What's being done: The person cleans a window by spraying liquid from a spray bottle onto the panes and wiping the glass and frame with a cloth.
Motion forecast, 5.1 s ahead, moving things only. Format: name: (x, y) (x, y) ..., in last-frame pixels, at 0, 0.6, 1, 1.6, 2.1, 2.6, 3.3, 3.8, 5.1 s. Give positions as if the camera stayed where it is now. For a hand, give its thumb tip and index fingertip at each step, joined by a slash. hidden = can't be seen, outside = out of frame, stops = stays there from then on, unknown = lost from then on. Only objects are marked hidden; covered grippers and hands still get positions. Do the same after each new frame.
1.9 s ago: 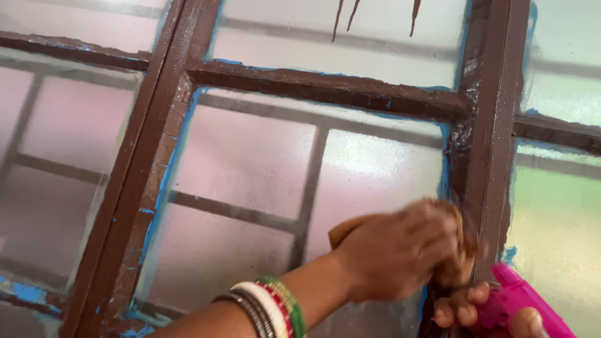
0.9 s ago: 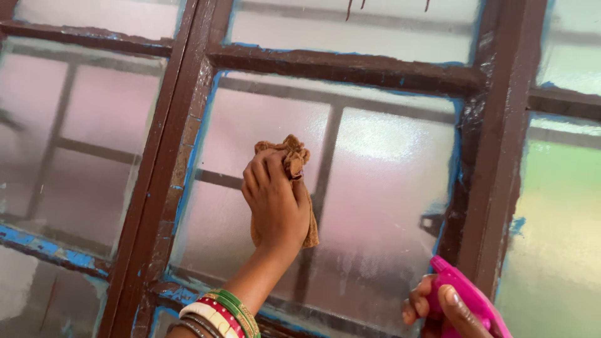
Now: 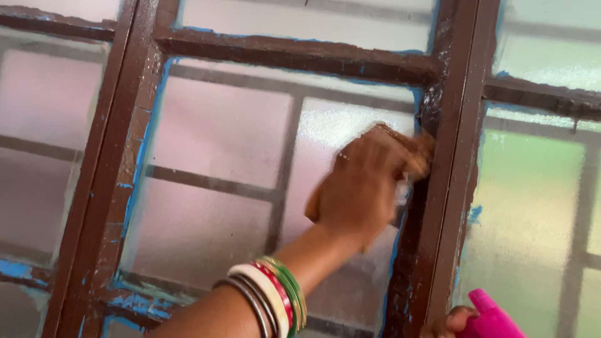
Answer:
brown cloth: (380, 164) (337, 225) (411, 256) (324, 299) (306, 304) (364, 335) (314, 308) (213, 221) (133, 130)
pink spray bottle: (490, 321) outside outside outside outside outside outside (324, 325) (142, 258)
left hand: (396, 184)/(397, 152) (356, 248)/(377, 237) (425, 274)/(419, 238) (315, 326)/(339, 289) (308, 321)/(313, 275) outside/(369, 311) (313, 319)/(325, 294) (226, 246)/(220, 207) (140, 140)/(132, 113)
right hand: (497, 335)/(467, 301) outside/(541, 324) (544, 335)/(504, 325) outside/(469, 324) outside/(368, 323) outside outside (316, 327)/(302, 318) (143, 198)/(160, 185)

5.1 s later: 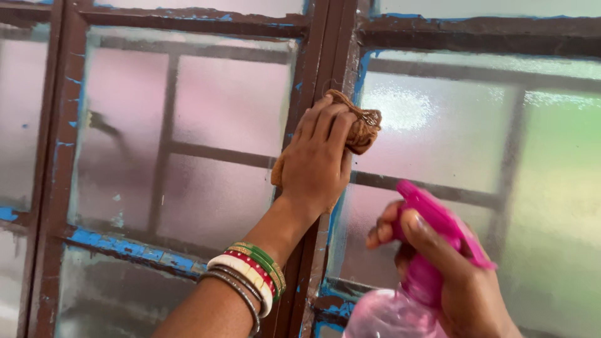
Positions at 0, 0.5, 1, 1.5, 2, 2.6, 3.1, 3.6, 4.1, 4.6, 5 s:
brown cloth: (343, 136) (342, 142) (317, 112) (352, 120) (325, 155) (306, 145) (328, 81) (333, 53) (327, 102) (327, 102) (335, 59)
pink spray bottle: (421, 282) (411, 220) (438, 231) (476, 235) (440, 230) (405, 201) (388, 193) (402, 191) (408, 198) (397, 200) (391, 168)
left hand: (344, 146)/(350, 118) (342, 154)/(353, 127) (324, 109)/(321, 78) (359, 129)/(373, 102) (334, 171)/(343, 141) (309, 143)/(305, 115) (333, 90)/(333, 57) (342, 61)/(344, 30) (331, 114)/(338, 74) (332, 113)/(337, 71) (342, 66)/(343, 28)
right hand: (410, 216)/(400, 198) (401, 159)/(380, 174) (424, 180)/(403, 186) (465, 186)/(439, 190) (423, 192)/(411, 197) (394, 142)/(375, 157) (384, 138)/(365, 149) (390, 142)/(374, 151) (396, 155)/(380, 162) (384, 158)/(371, 164) (388, 105)/(366, 118)

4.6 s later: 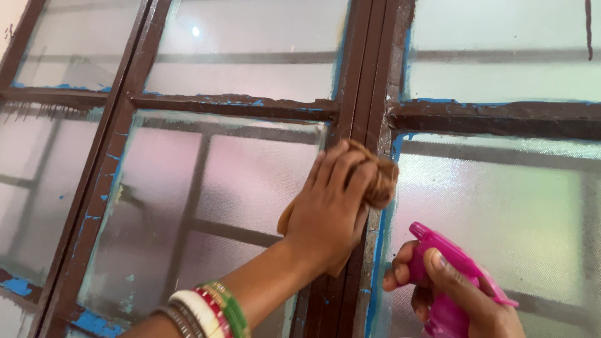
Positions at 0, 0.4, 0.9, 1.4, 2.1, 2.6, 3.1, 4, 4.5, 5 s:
brown cloth: (359, 188) (366, 142) (358, 180) (367, 152) (357, 224) (352, 222) (344, 336) (363, 184) (339, 166) (312, 223)
pink spray bottle: (449, 305) (440, 269) (458, 294) (450, 313) outside outside outside (420, 296) (418, 304) (410, 306)
left hand: (365, 198)/(370, 157) (373, 149)/(374, 114) (348, 195)/(376, 151) (375, 162)/(379, 124) (360, 238)/(369, 201) (360, 235)/(370, 203) outside/(358, 331) (370, 194)/(376, 151) (346, 173)/(338, 137) (322, 225)/(313, 190)
right hand: (428, 252)/(410, 253) (430, 195)/(403, 205) (435, 231)/(415, 240) (436, 254)/(412, 254) (433, 266)/(408, 265) (439, 299)/(416, 294) (466, 319)/(438, 314) (413, 251)/(387, 247) (403, 243)/(386, 243) (395, 251)/(380, 236)

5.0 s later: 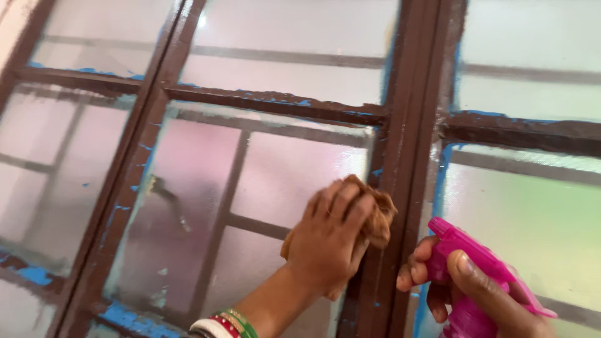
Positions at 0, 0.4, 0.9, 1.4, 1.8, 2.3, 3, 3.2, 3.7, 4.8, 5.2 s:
brown cloth: (362, 221) (321, 143) (310, 181) (303, 146) (295, 161) (284, 169) (274, 129) (286, 193) (295, 177) (297, 183) (295, 152)
pink spray bottle: (470, 305) (408, 271) (377, 232) (383, 223) (375, 228) (373, 224) (369, 230) (371, 231) (373, 231) (371, 237) (368, 234)
left hand: (370, 223)/(365, 188) (335, 147)/(329, 116) (316, 193)/(322, 160) (317, 156)/(317, 122) (305, 175)/(316, 137) (286, 182)/(304, 162) (280, 136)/(278, 105) (296, 221)/(308, 202) (306, 184)/(317, 167) (304, 197)/(318, 170) (305, 156)/(311, 133)
right hand: (457, 252)/(431, 236) (398, 209)/(379, 210) (371, 154)/(351, 171) (387, 146)/(366, 163) (377, 149)/(359, 167) (380, 149)/(359, 166) (377, 152)/(360, 169) (378, 151)/(361, 167) (375, 151)/(358, 169) (370, 167)/(355, 178) (376, 161)/(361, 158)

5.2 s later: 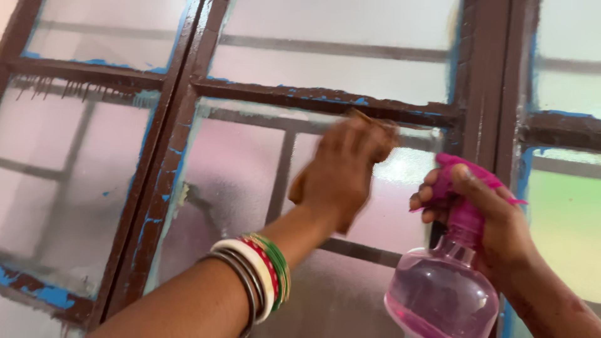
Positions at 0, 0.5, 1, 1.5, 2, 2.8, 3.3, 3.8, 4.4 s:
brown cloth: (357, 158) (403, 151) (388, 200) (325, 136) (292, 149) (424, 168) (283, 130) (251, 120) (221, 134)
pink spray bottle: (453, 252) (456, 253) (454, 269) (456, 283) (460, 276) (472, 272) (417, 236) (335, 204) (356, 222)
left hand: (368, 162)/(377, 137) (409, 158)/(429, 124) (398, 217)/(419, 185) (330, 142)/(349, 123) (300, 154)/(299, 125) (424, 174)/(455, 162) (286, 136)/(295, 104) (255, 128)/(258, 97) (232, 137)/(219, 110)
right hand: (461, 170)/(436, 165) (482, 167)/(444, 178) (491, 180)/(450, 192) (475, 200)/(440, 210) (480, 201)/(442, 207) (501, 220)/(442, 215) (424, 175)/(393, 186) (340, 130)/(319, 155) (344, 152)/(331, 178)

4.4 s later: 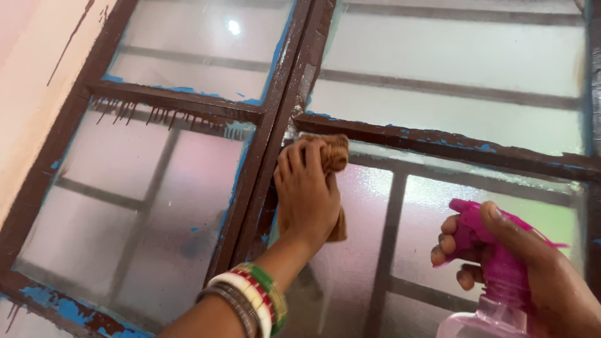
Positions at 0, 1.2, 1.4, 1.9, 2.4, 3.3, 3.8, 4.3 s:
brown cloth: (324, 174) (385, 224) (345, 159) (425, 225) (428, 220) (411, 184) (312, 203) (313, 206)
pink spray bottle: (502, 286) (509, 299) (545, 311) (552, 326) (515, 308) (529, 294) (436, 293) (423, 279)
left hand: (335, 177)/(325, 149) (381, 224)/(391, 194) (353, 160)/(351, 138) (428, 239)/(457, 222) (442, 238)/(460, 219) (406, 197)/(437, 177) (313, 218)/(320, 183) (313, 220)/(321, 187)
right hand: (484, 207)/(452, 229) (490, 214)/(468, 227) (517, 246)/(496, 250) (512, 271)/(492, 271) (508, 228)/(475, 229) (520, 206)/(478, 214) (414, 229)/(402, 232) (403, 218)/(391, 225)

